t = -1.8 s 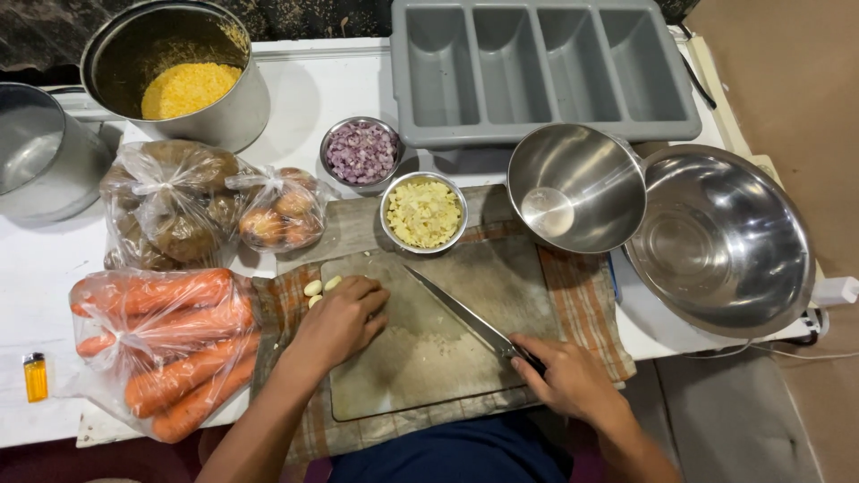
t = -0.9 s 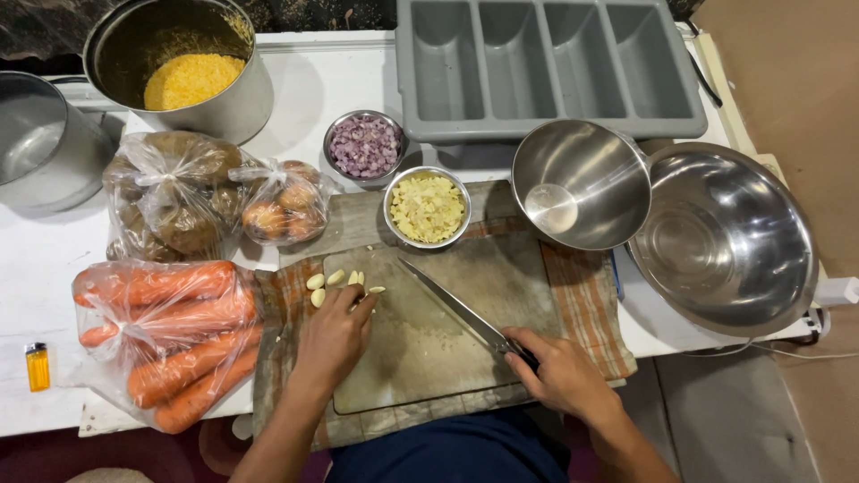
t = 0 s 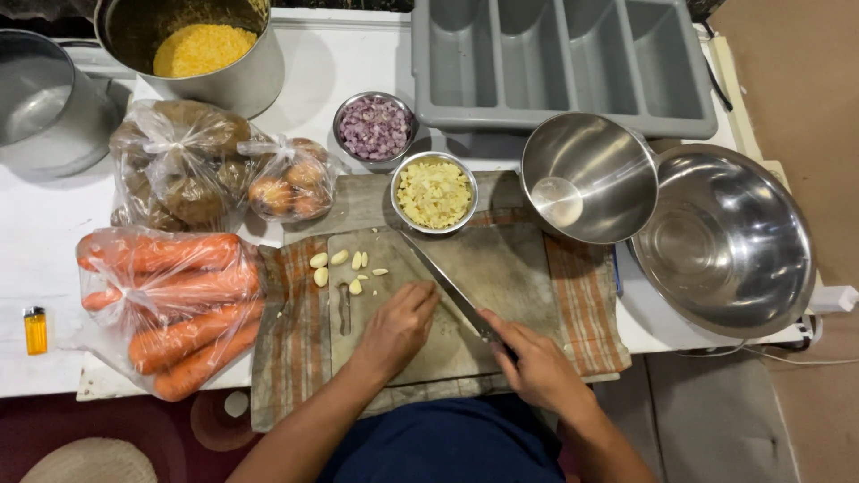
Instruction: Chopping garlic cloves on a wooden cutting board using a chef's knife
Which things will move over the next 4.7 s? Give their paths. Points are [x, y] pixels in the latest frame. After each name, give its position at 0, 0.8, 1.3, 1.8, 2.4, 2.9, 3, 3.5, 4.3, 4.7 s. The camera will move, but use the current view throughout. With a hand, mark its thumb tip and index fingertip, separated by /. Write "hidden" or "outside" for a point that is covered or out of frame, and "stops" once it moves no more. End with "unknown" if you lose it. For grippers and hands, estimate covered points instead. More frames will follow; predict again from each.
chef's knife with black handle: [459, 298] [456, 296] [451, 288] [459, 296] [436, 270] [457, 297] [455, 293] [438, 272] [444, 280] [451, 288]
left hand: [436, 311]/[440, 296] [433, 308]/[444, 301] [441, 314]/[444, 316] [450, 314]/[446, 315] [450, 320]/[445, 322] [450, 315]/[451, 313] stops
right hand: [494, 350]/[480, 310] [491, 350]/[475, 309] [487, 338]/[466, 299] [492, 338]/[471, 298] [468, 315]/[450, 278] [490, 339]/[469, 298] [487, 339]/[465, 297] [471, 317]/[452, 282] [467, 327]/[453, 287] [479, 332]/[459, 286]

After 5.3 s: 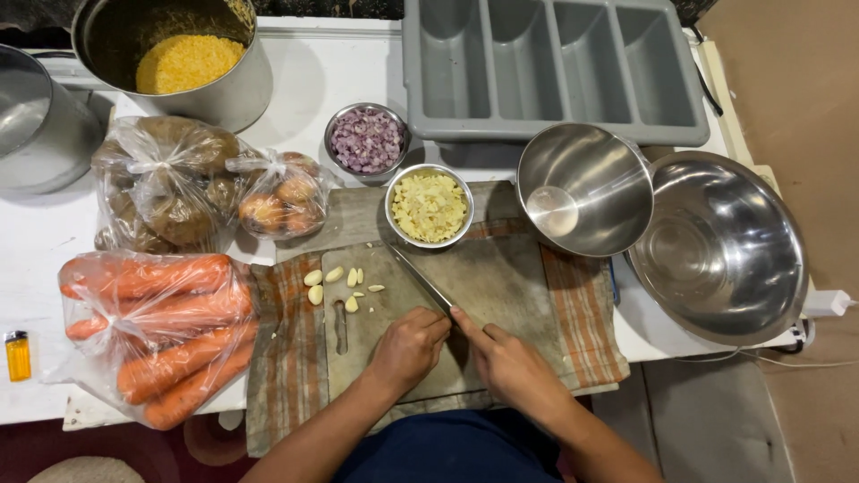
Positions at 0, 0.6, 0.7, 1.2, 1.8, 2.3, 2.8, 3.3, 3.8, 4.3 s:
right hand: [472, 349]/[454, 308] [488, 360]/[466, 310] [488, 361]/[467, 312] [469, 343]/[448, 298] [490, 366]/[466, 313] [472, 345]/[444, 295] [487, 363]/[462, 309] [472, 346]/[448, 298] [492, 365]/[462, 309] [480, 357]/[455, 305]

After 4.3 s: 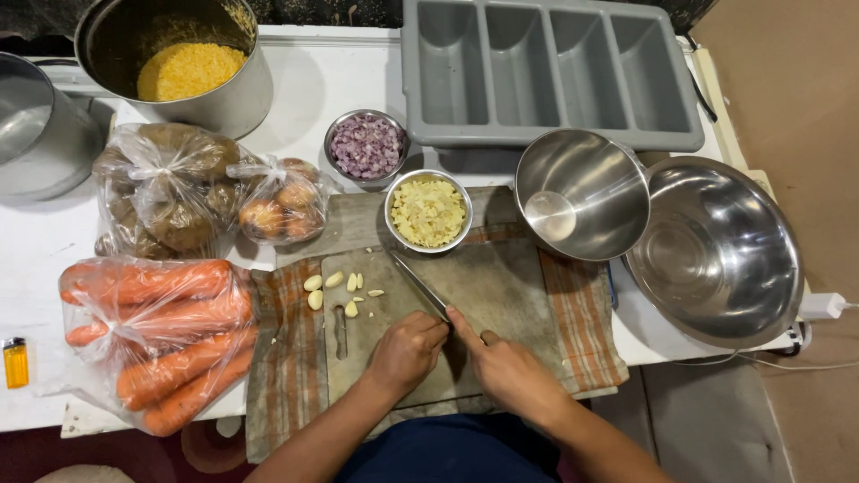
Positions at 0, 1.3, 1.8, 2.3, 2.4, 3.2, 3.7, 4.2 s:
right hand: [479, 360]/[453, 308] [489, 371]/[463, 315] [487, 370]/[461, 314] [475, 354]/[448, 304] [469, 349]/[446, 301] [497, 378]/[464, 318] [501, 381]/[460, 318] [477, 352]/[448, 305]

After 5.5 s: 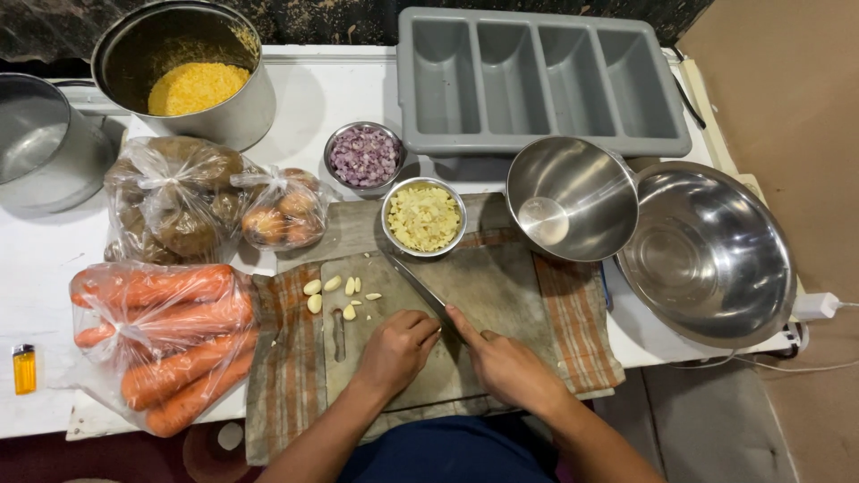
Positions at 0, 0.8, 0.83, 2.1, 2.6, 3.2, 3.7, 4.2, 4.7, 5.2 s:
peeled garlic clove: [437, 329] [427, 334] [427, 333] [419, 325] [419, 316] [420, 304] stops

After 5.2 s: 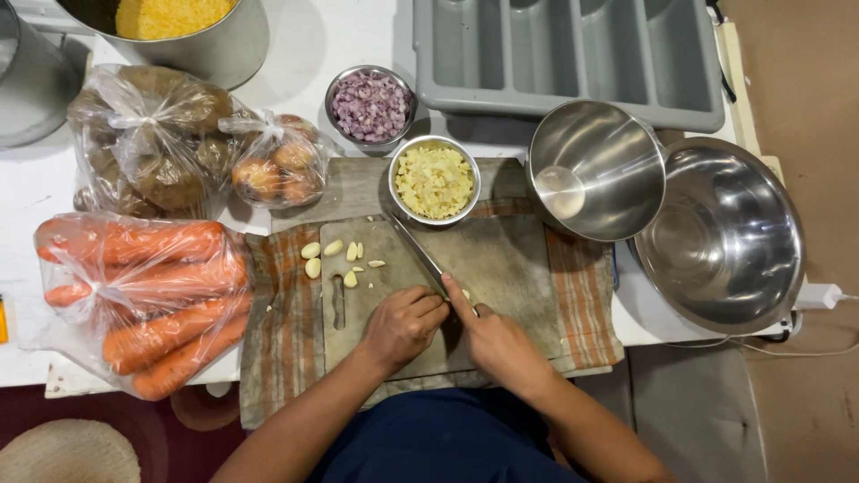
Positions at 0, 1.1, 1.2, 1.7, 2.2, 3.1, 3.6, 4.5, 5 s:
chef's knife with black handle: [440, 275] [441, 273] [444, 278] [445, 282] [427, 262] [435, 276] [441, 279] [434, 273] [443, 287]
right hand: [477, 328]/[449, 279] [480, 331]/[448, 275] [489, 341]/[452, 280] [486, 343]/[452, 282] [468, 316]/[443, 272] [478, 334]/[442, 282] [474, 322]/[449, 273] [467, 327]/[442, 275] [482, 341]/[451, 282]

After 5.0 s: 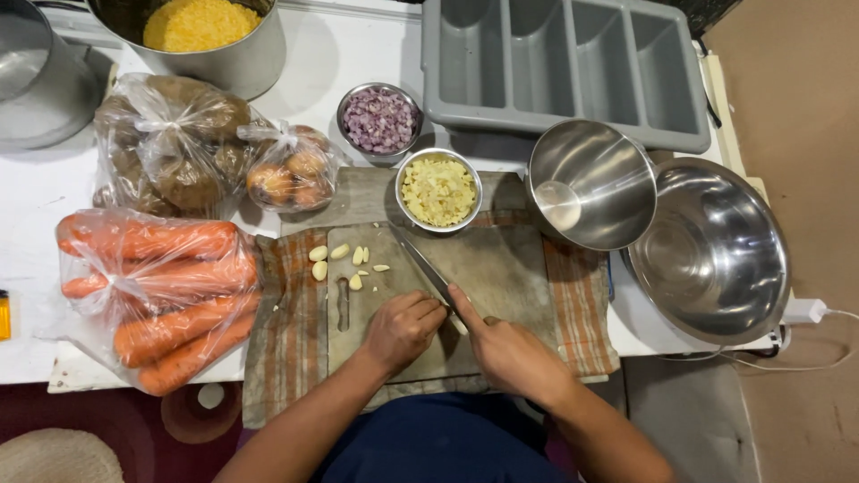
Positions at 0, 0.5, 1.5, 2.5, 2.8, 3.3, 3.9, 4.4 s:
chef's knife with black handle: [446, 290] [445, 291] [442, 285] [439, 281] [447, 291] [447, 290] [442, 288] [435, 272]
right hand: [483, 343]/[454, 286] [482, 347]/[456, 292] [476, 333]/[454, 285] [478, 339]/[449, 284] [480, 343]/[455, 289] [476, 338]/[454, 285] [479, 345]/[454, 288] [464, 321]/[445, 274]

